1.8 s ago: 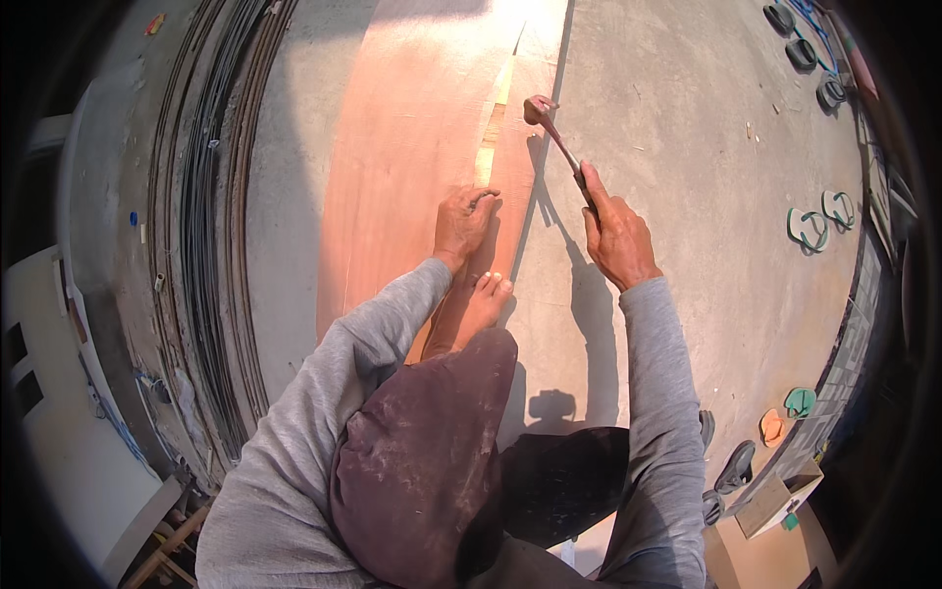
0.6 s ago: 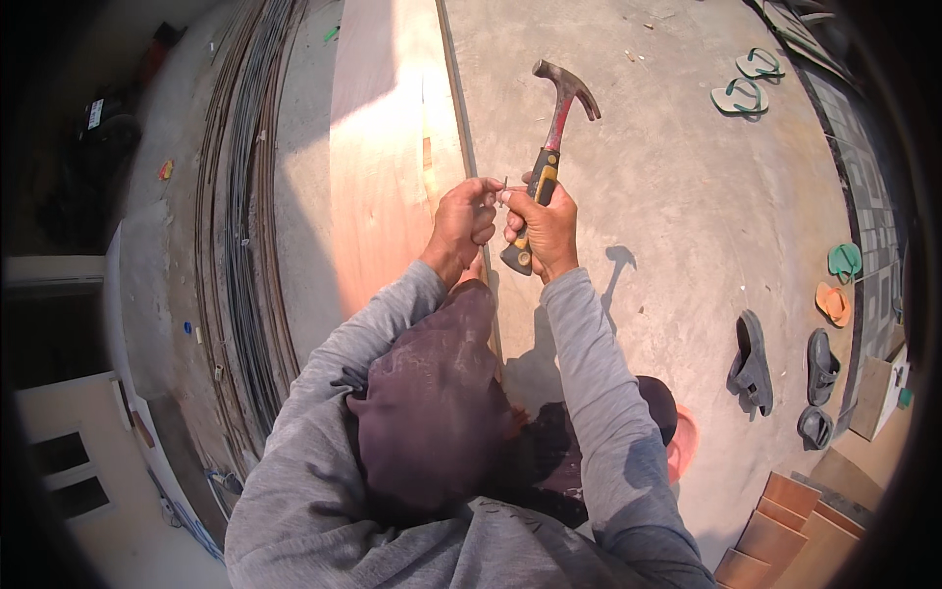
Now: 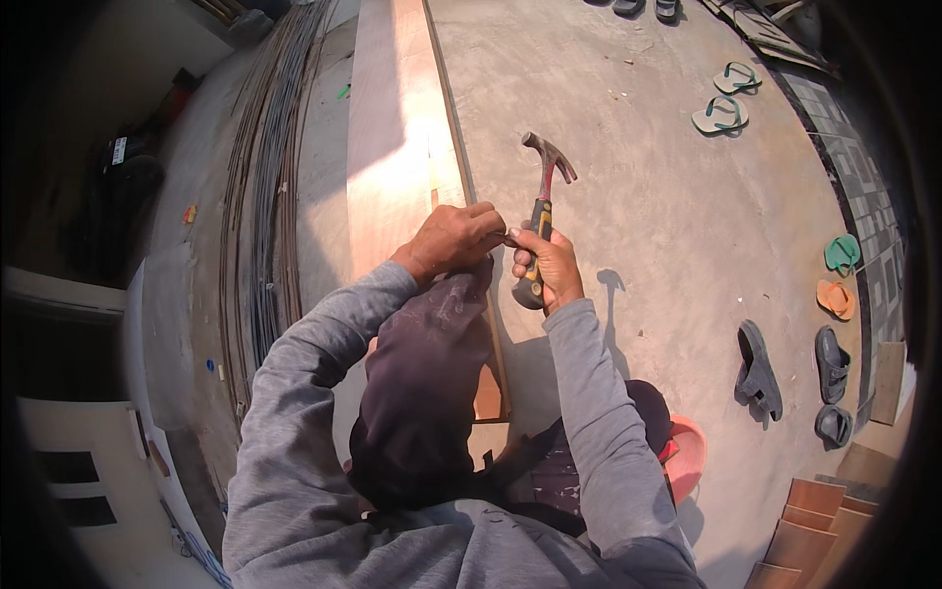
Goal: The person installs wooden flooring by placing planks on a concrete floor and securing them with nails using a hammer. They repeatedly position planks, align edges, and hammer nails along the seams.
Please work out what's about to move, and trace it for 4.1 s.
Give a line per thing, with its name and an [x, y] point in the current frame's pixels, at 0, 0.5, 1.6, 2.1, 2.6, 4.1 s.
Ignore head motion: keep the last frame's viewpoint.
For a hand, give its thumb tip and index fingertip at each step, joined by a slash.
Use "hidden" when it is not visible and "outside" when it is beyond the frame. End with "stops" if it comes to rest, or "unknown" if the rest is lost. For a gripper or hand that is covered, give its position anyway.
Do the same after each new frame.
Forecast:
claw hammer with red shaft and black-yellow grip: [543, 203] [602, 247] [477, 108] [460, 109] [465, 94] [465, 120]
small metal nail: [508, 236] [427, 176] [451, 136] [453, 133] [456, 134] hidden
left hand: [497, 238]/[498, 232] [434, 176]/[436, 180] [452, 137]/[451, 134] [454, 131]/[454, 131] [455, 132]/[455, 133] [464, 157]/[462, 150]
right hand: [516, 229]/[524, 228] [598, 273]/[615, 255] [490, 122]/[482, 97] [472, 117]/[465, 98] [472, 109]/[472, 91] [481, 126]/[465, 102]

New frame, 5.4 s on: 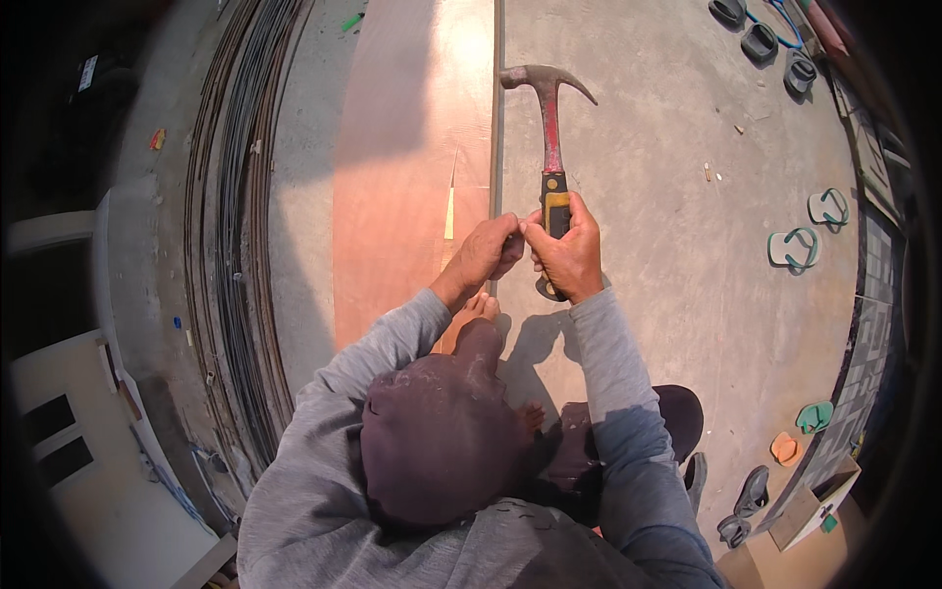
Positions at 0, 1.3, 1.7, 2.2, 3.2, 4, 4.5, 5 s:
claw hammer with red shaft and black-yellow grip: [553, 168] [584, 119] [541, 87] [542, 56] [517, 26] outside [525, 35] [538, 5]
small metal nail: hidden [471, 60] [479, 46] [483, 35] [489, 36] stops
left hand: [505, 209]/[537, 229] [479, 75]/[480, 74] [483, 57]/[485, 58] [492, 45]/[492, 47] [496, 50]/[495, 49] [495, 59]/[494, 59] [499, 89]/[497, 86] [493, 89]/[496, 88]
right hand: [526, 222]/[541, 208] [569, 132]/[595, 125] [527, 98]/[547, 93] [539, 77]/[553, 57] [527, 33]/[525, 15] [534, 22]/[534, 3] [539, 41]/[532, 19] [543, 31]/[543, 6]

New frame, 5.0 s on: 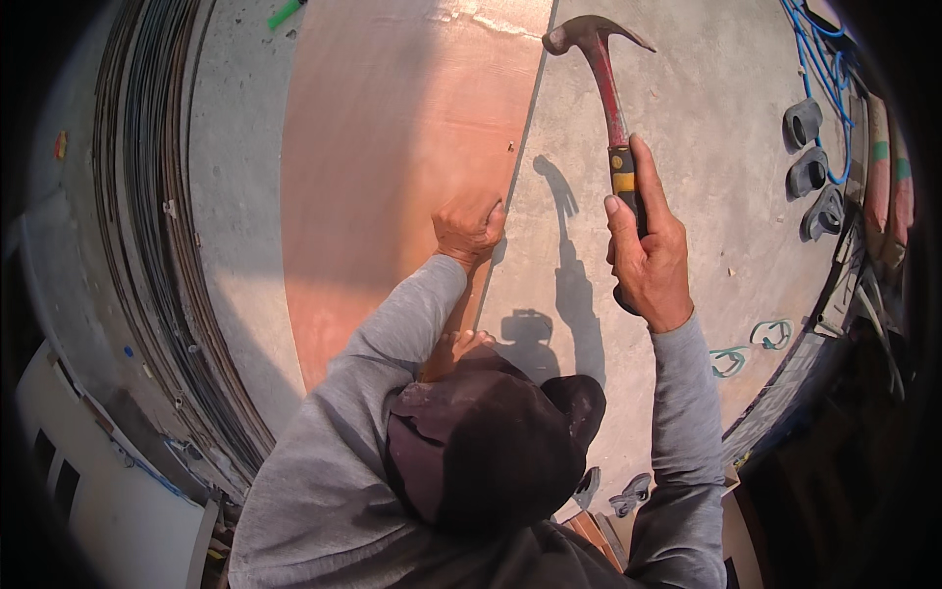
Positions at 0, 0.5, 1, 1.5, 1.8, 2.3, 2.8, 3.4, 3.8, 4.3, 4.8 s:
claw hammer with red shaft and black-yellow grip: [618, 149] [565, 209] [582, 200] [603, 164] [583, 148] [625, 88] [677, 101] [672, 94] [620, 89] [626, 20] outside
small metal nail: hidden hidden hidden hidden hidden hidden hidden [615, 95] outside stops
left hand: [494, 204]/[497, 204] [496, 216]/[501, 213] [502, 223]/[503, 219] [486, 205]/[487, 206] [381, 234]/[394, 232] [546, 106]/[540, 119] [625, 80]/[622, 135] [591, 93]/[591, 90] outside/[526, 1] stops
right hand: [605, 216]/[625, 155] [583, 240]/[599, 176] [592, 251]/[593, 193] [599, 209]/[607, 199] [560, 165]/[566, 166] [594, 187]/[596, 141] [641, 145]/[648, 126] [627, 99]/[636, 107] [603, 101]/[599, 112] [625, 60]/[637, 33] [623, 39]/outside

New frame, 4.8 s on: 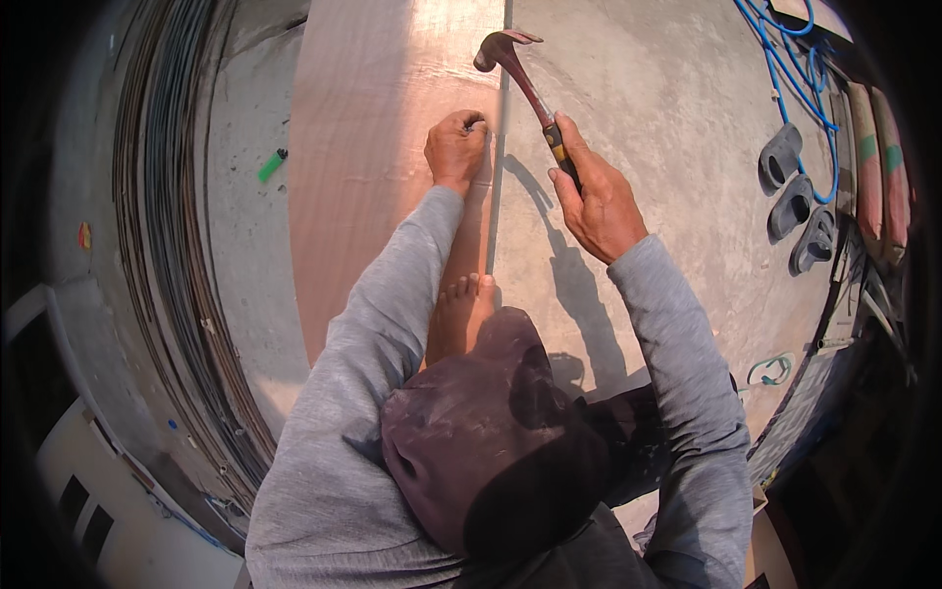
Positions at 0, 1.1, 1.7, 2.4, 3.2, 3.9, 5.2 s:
claw hammer with red shaft and black-yellow grip: [549, 127] [543, 146] [576, 97] [573, 128] [541, 170] [582, 152] [560, 20]
small metal nail: hidden hidden hidden hidden hidden [529, 208] [493, 9]
left hand: [482, 123]/[478, 117] [480, 176]/[484, 160] [487, 194]/[494, 178] [483, 198]/[487, 193] [475, 180]/[523, 191] [521, 215]/[530, 214] [489, 28]/[485, 24]
right hand: [557, 180]/[560, 124] [563, 176]/[560, 117] [565, 169]/[580, 104] [565, 191]/[574, 126] [527, 228]/[536, 207] [538, 200]/[559, 189] [572, 63]/[576, 27]

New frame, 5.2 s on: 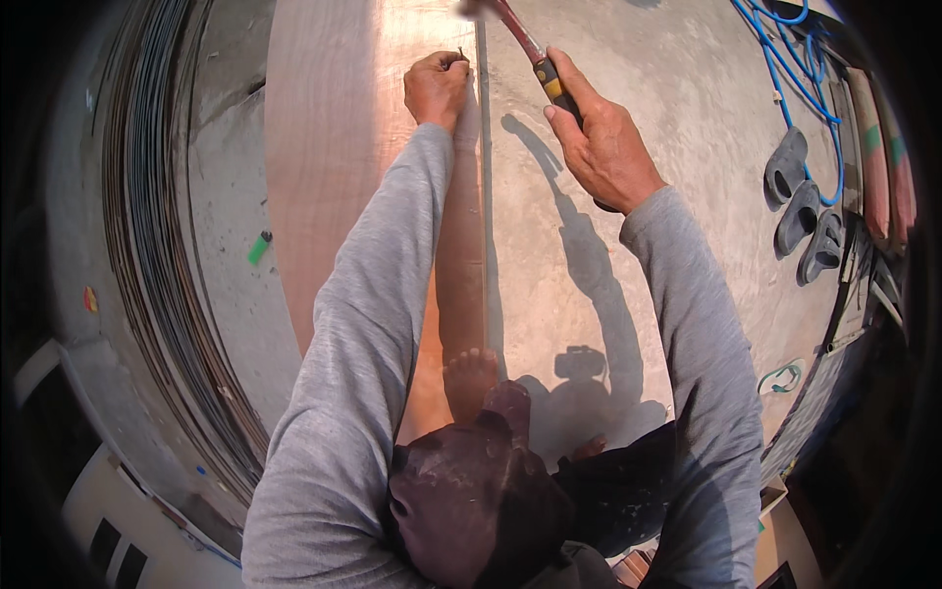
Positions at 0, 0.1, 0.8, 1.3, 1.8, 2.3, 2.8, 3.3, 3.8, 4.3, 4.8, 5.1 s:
claw hammer with red shaft and black-yellow grip: [540, 63] [537, 57] [534, 25] [542, 10] [535, 38] outside [535, 48] outside [561, 31] [539, 52] [596, 16] [564, 38]
small metal nail: [461, 54] [461, 54] [460, 25] [459, 24] [461, 27] [459, 29] [460, 36] [460, 36] [460, 36] hidden hidden hidden
left hand: [462, 65]/[458, 59] [463, 65]/[459, 59] [468, 46]/[464, 41] [473, 53]/[470, 50] [471, 53]/[470, 51] [469, 54]/[467, 52] [478, 116]/[472, 119] stops
right hand: [558, 120]/[560, 68] [553, 106]/[552, 53] [551, 65]/[547, 21] [564, 60]/[552, 9] [559, 69]/[546, 19] [561, 48]/outside [556, 84]/[541, 28] [560, 48]/outside [566, 81]/[565, 16] [566, 96]/[557, 38] [572, 88]/[569, 22] [575, 99]/[559, 32]

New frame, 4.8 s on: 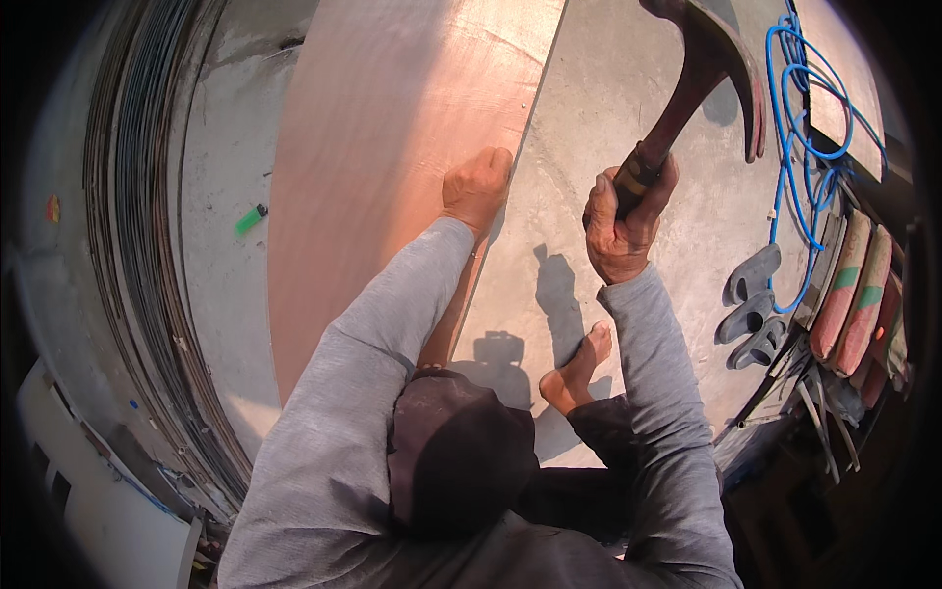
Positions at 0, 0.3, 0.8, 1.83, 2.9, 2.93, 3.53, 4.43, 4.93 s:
claw hammer with red shaft and black-yellow grip: [658, 140] [618, 140] [588, 165] [654, 76] [652, 119] [649, 119] [624, 144] [640, 4] outside
small metal nail: hidden hidden hidden hidden [601, 103] [602, 104] [533, 12] outside outside
left hand: [503, 166]/[500, 170] [504, 164]/[497, 165] [338, 222]/[338, 224] [612, 51]/[598, 107] [600, 97]/[598, 99] [602, 97]/[599, 100] [533, 4]/[532, 8] outside outside
right hand: [603, 189]/[633, 138] [599, 193]/[619, 139] [561, 169]/[563, 179] [622, 115]/[628, 100] [618, 106]/[623, 119] [616, 108]/[620, 122] [598, 158]/[604, 164] [638, 26]/[643, 9] [624, 11]/outside

